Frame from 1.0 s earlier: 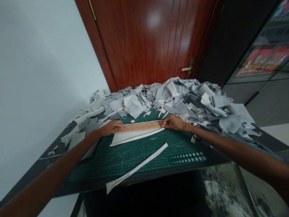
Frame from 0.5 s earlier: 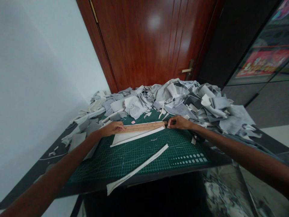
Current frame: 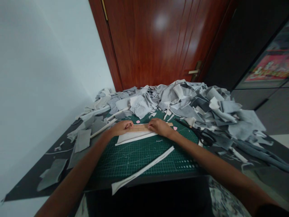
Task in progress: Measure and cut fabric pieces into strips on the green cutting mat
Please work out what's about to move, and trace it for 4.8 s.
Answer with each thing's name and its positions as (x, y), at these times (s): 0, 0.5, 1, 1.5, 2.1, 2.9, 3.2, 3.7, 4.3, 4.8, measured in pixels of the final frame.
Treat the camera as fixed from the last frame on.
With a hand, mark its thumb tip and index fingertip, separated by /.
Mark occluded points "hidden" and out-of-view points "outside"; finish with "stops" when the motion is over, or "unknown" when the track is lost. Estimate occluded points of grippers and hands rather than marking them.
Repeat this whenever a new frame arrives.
tan wooden ruler: (145, 129) (144, 131) (145, 141) (146, 144) stops
pink tailor's chalk: (175, 128) (175, 128) (175, 128) (175, 128) (175, 128) (175, 128) (175, 128) (175, 128) (169, 125) (112, 134)
left hand: (131, 128)/(131, 128) (134, 127)/(134, 126) (135, 127)/(134, 126) (134, 127)/(133, 126) (137, 129)/(139, 127) (146, 142)/(150, 142) (147, 144)/(149, 144) (175, 129)/(175, 128) (169, 126)/(168, 127) (111, 135)/(116, 131)
right hand: (149, 127)/(148, 128) (145, 131)/(144, 130) (150, 140)/(148, 140) (150, 144)/(148, 143) (149, 144)/(148, 142) (185, 127)/(182, 125) (203, 136)/(202, 135) (201, 138)/(198, 135) (201, 139)/(200, 136) (205, 138)/(206, 137)

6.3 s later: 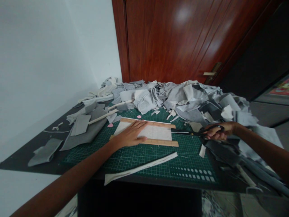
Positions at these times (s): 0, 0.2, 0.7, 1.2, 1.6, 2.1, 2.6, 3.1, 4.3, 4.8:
black scissors: (199, 134) (197, 133) (197, 135) (197, 134) (196, 133) (196, 133) (196, 133) (191, 132) stops
right hand: (206, 136)/(211, 138) (206, 137)/(209, 137) (208, 143)/(206, 140) (205, 139)/(204, 137) (204, 139)/(205, 137) (204, 138)/(209, 135) (206, 133)/(204, 138) (199, 132)/(200, 136) (198, 131)/(198, 135) (197, 134)/(197, 136)

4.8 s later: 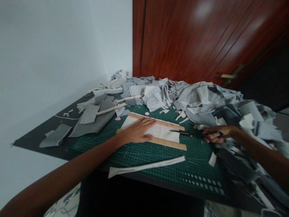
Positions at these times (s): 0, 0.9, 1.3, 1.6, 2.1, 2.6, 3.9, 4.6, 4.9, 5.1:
black scissors: (199, 136) (191, 133) (190, 133) (190, 133) (190, 133) (188, 132) (183, 133) stops
right hand: (208, 139)/(207, 142) (201, 135)/(200, 140) (199, 136)/(199, 140) (200, 136)/(199, 140) (199, 138)/(200, 140) (199, 132)/(199, 139) (192, 133)/(192, 138) (192, 134)/(193, 138) (191, 135)/(193, 138) (190, 135)/(192, 138)

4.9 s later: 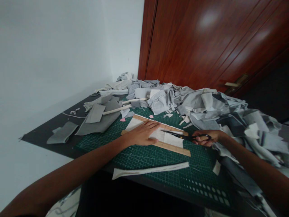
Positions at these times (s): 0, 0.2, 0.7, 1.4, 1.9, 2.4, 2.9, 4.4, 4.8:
black scissors: (188, 138) (188, 138) (188, 138) (186, 137) (180, 134) (179, 134) (179, 135) (171, 133) (165, 130)
left hand: (158, 142)/(162, 127) (158, 142)/(162, 127) (158, 142)/(162, 126) (157, 141)/(160, 123) (157, 141)/(158, 117) (157, 142)/(156, 116) (154, 136)/(155, 117) (142, 141)/(145, 116) (141, 142)/(143, 112)
right hand: (195, 140)/(197, 144) (194, 140)/(196, 143) (195, 142)/(197, 144) (196, 138)/(197, 144) (190, 135)/(190, 140) (188, 135)/(189, 140) (188, 135)/(189, 142) (179, 134)/(181, 140) (171, 131)/(173, 136)

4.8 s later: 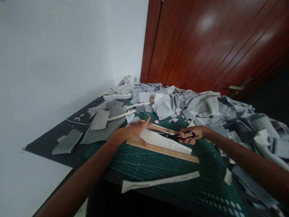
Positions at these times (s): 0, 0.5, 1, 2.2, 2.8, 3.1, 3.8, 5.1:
tan wooden ruler: (162, 151) (162, 151) (162, 151) (162, 151) (162, 151) (162, 151) (155, 147) (165, 129)
black scissors: (173, 136) (173, 136) (172, 137) (162, 133) (164, 134) (207, 136) (219, 142) (219, 142)
left hand: (148, 149)/(149, 117) (149, 148)/(148, 117) (146, 146)/(146, 118) (141, 144)/(143, 115) (140, 144)/(145, 116) (142, 143)/(146, 119) (155, 134)/(158, 132) (144, 114)/(147, 114)
right hand: (179, 137)/(181, 142) (179, 136)/(181, 141) (179, 136)/(181, 142) (166, 132)/(169, 138) (171, 140)/(176, 139) (205, 141)/(206, 144) (173, 157)/(170, 151) (189, 141)/(184, 136)

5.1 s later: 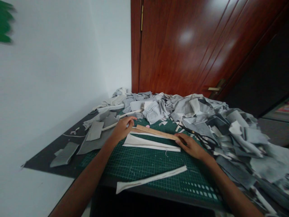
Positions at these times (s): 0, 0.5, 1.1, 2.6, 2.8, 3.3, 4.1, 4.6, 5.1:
tan wooden ruler: (156, 133) (161, 136) (161, 136) (160, 133) (160, 129) (155, 142) (158, 144) (159, 144) (161, 143)
white fabric piece: (151, 144) (151, 144) (151, 144) (155, 145) (154, 146) (152, 145) (155, 147) (156, 146) (158, 146)
left hand: (133, 121)/(137, 121) (141, 129)/(144, 130) (142, 129)/(144, 131) (145, 139)/(147, 142) (148, 140)/(149, 143) (140, 130)/(137, 136) (151, 144)/(152, 144) (152, 145)/(153, 145) (153, 148)/(152, 147)
right hand: (176, 141)/(173, 137) (161, 146)/(155, 144) (166, 154)/(164, 146) (176, 141)/(172, 139) (177, 139)/(173, 138) (173, 145)/(167, 143) (169, 147)/(164, 146) (173, 147)/(170, 147) (174, 146)/(172, 146)

